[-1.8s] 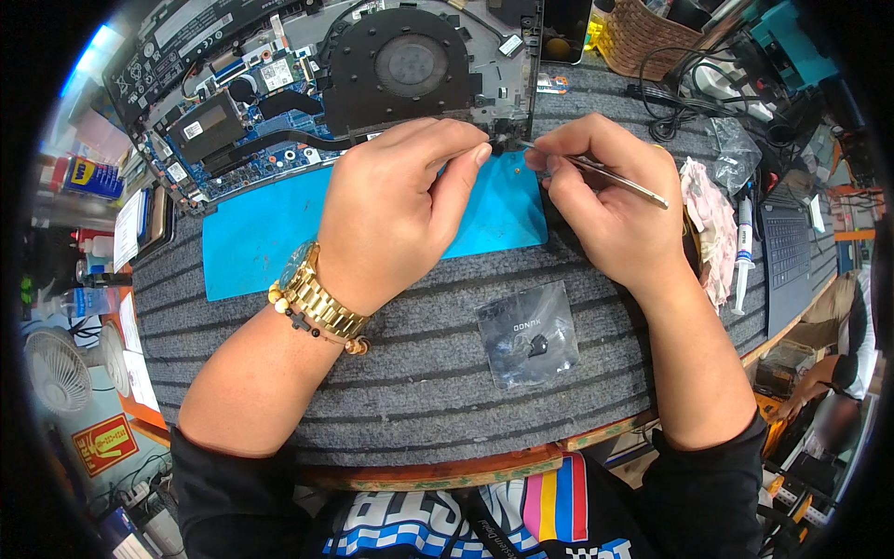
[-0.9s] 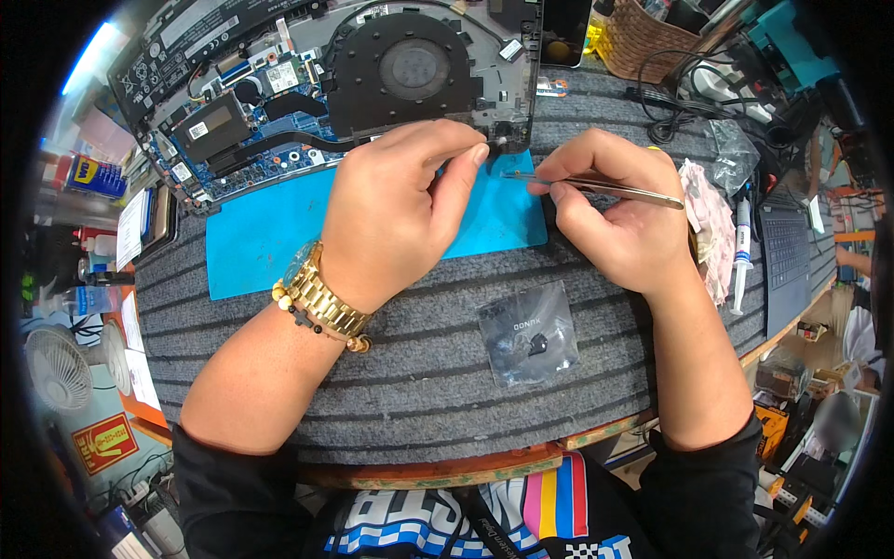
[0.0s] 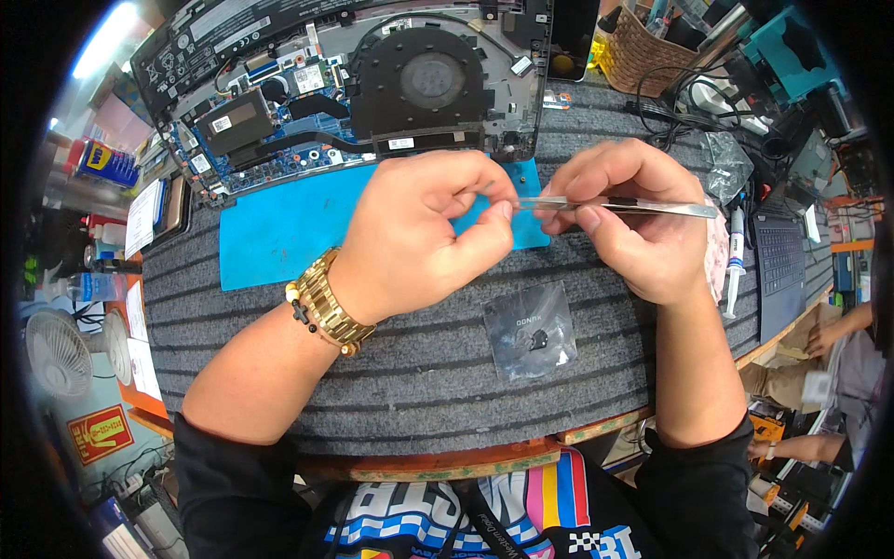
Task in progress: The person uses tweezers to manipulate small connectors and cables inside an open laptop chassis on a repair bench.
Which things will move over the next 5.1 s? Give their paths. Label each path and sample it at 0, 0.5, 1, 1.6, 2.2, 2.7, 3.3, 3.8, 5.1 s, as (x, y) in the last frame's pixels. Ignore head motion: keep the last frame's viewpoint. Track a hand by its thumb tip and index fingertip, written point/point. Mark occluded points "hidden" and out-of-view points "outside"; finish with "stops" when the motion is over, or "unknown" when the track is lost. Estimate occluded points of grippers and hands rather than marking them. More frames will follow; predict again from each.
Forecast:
long metal tweezers: (617, 205) (642, 202) (624, 200) (629, 156) (661, 162) (587, 206) (621, 208) (612, 198) (646, 165)
flat silver tweezers: hidden (463, 183) (478, 215) (462, 192) (447, 172) (464, 182) (460, 173) (486, 213) (441, 169)
left hand: (493, 210)/(499, 195) (486, 219)/(482, 234) (508, 227)/(506, 224) (501, 186)/(469, 199) (486, 162)/(506, 189) (499, 169)/(530, 188) (492, 152)/(532, 161) (527, 215)/(527, 210) (474, 167)/(450, 180)
right hand: (581, 215)/(576, 195) (622, 205)/(621, 186) (589, 212)/(583, 192) (600, 148)/(592, 155) (616, 148)/(602, 158) (557, 202)/(551, 180) (570, 220)/(577, 198) (575, 226)/(583, 212) (614, 172)/(627, 174)

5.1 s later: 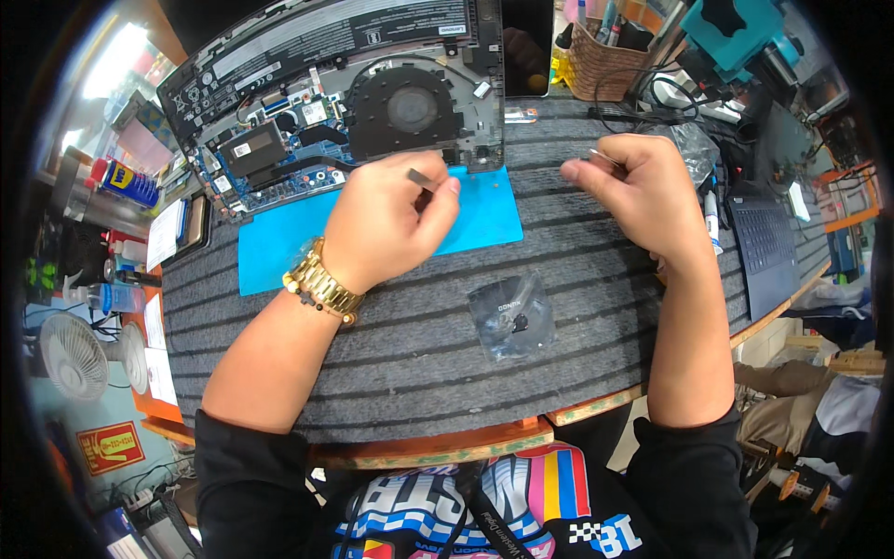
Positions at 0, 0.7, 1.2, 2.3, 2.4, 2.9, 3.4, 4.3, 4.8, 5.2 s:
long metal tweezers: (606, 161) (621, 146) (590, 139) (557, 155) (558, 153) (557, 156) (555, 164) (556, 166) (553, 170) (546, 182)
flat silver tweezers: (425, 182) (427, 175) (419, 167) (438, 170) (437, 171) (441, 172) stops
left hand: (451, 177)/(433, 191) (461, 175)/(447, 181) (457, 165)/(453, 161) (468, 174)/(466, 159) (467, 173)/(465, 158) (470, 169)/(470, 151) stops
right hand: (576, 171)/(591, 173) (622, 105)/(585, 145) (578, 126)/(558, 141) (526, 161)/(522, 153) (528, 160)/(524, 153) (524, 163)/(522, 156) (526, 167)/(520, 159) (522, 168)/(521, 160) (522, 169)/(518, 160) (516, 177)/(513, 166)

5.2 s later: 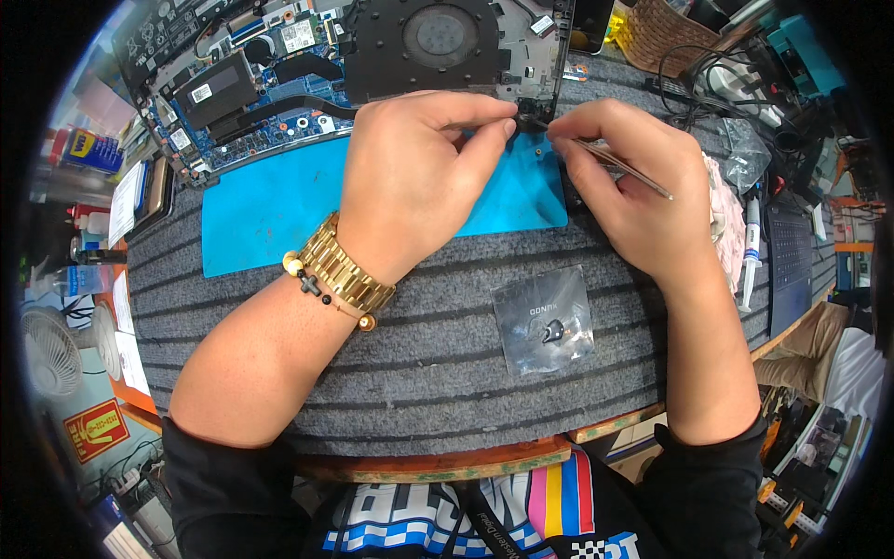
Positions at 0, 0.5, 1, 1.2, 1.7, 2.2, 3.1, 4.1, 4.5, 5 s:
long metal tweezers: (606, 158) (595, 168) (611, 135) (616, 131) (622, 127) (620, 125) (609, 147) (609, 145) (615, 144) (614, 139)
flat silver tweezers: (472, 126) (476, 119) (479, 118) (479, 113) stops
right hand: (567, 146)/(568, 131) (566, 155)/(561, 138) (569, 130)/(563, 119) (569, 127)/(563, 116) (578, 125)/(566, 112) (576, 123)/(566, 113) (569, 139)/(564, 128) (569, 137)/(560, 126) stops

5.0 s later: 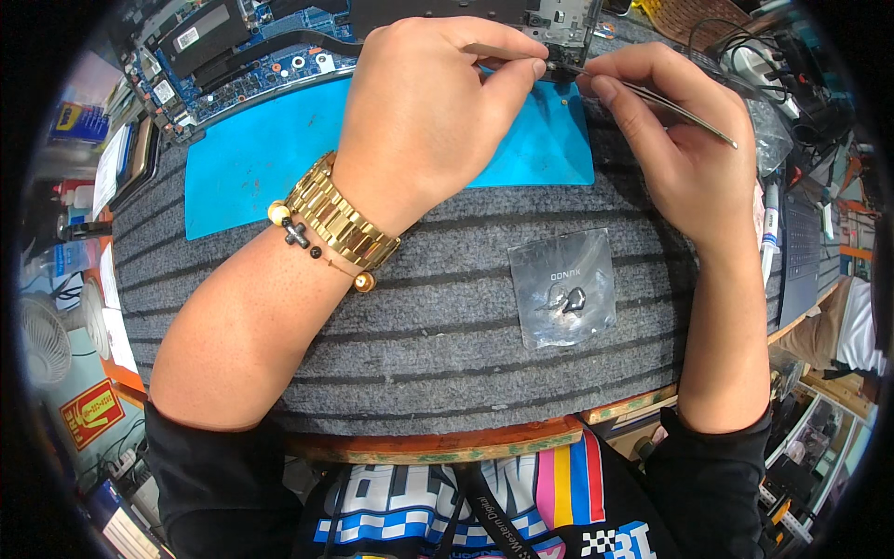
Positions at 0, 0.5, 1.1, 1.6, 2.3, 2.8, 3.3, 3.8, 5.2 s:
flat silver tweezers: (503, 52) (500, 53) (501, 53) (502, 56) (499, 53) (505, 60) (505, 71) stops

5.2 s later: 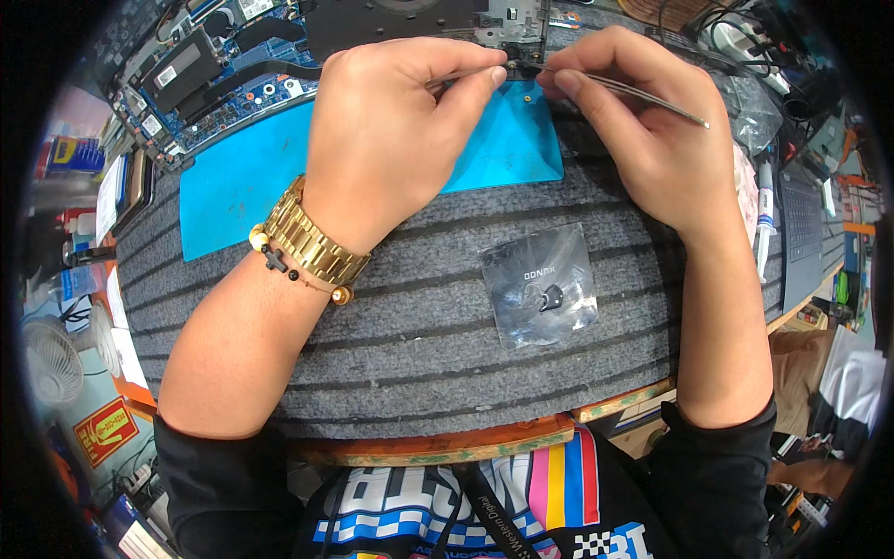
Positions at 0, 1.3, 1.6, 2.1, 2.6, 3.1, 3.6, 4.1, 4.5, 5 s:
long metal tweezers: (617, 87) (609, 116) (612, 108) (608, 116) (615, 101) (610, 101) (611, 97) (612, 89) (618, 92) (611, 96)
right hand: (572, 82)/(560, 74) (563, 101)/(569, 86) (562, 94)/(569, 80) (561, 104)/(565, 82) (566, 89)/(573, 76) (561, 90)/(566, 80) (561, 87)/(565, 77) (564, 83)/(564, 80) stops

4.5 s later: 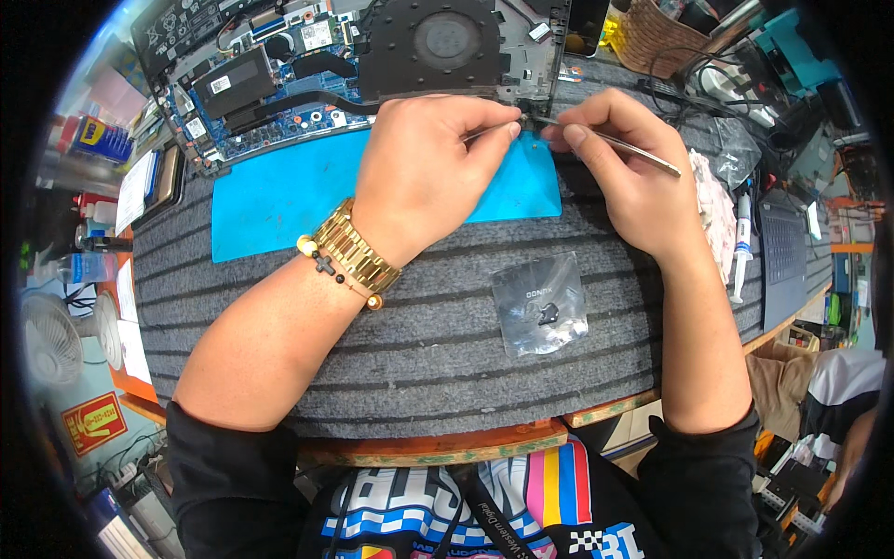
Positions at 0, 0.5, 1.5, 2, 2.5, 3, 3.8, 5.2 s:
long metal tweezers: (609, 141) (603, 144) (597, 162) (605, 158) (591, 154) (585, 164) (599, 160) (596, 152)
right hand: (570, 134)/(566, 131) (569, 137)/(565, 132) (563, 152)/(567, 139) (569, 150)/(572, 139) (555, 147)/(560, 134) (557, 156)/(558, 140) (565, 149)/(565, 135) (564, 142)/(564, 130)

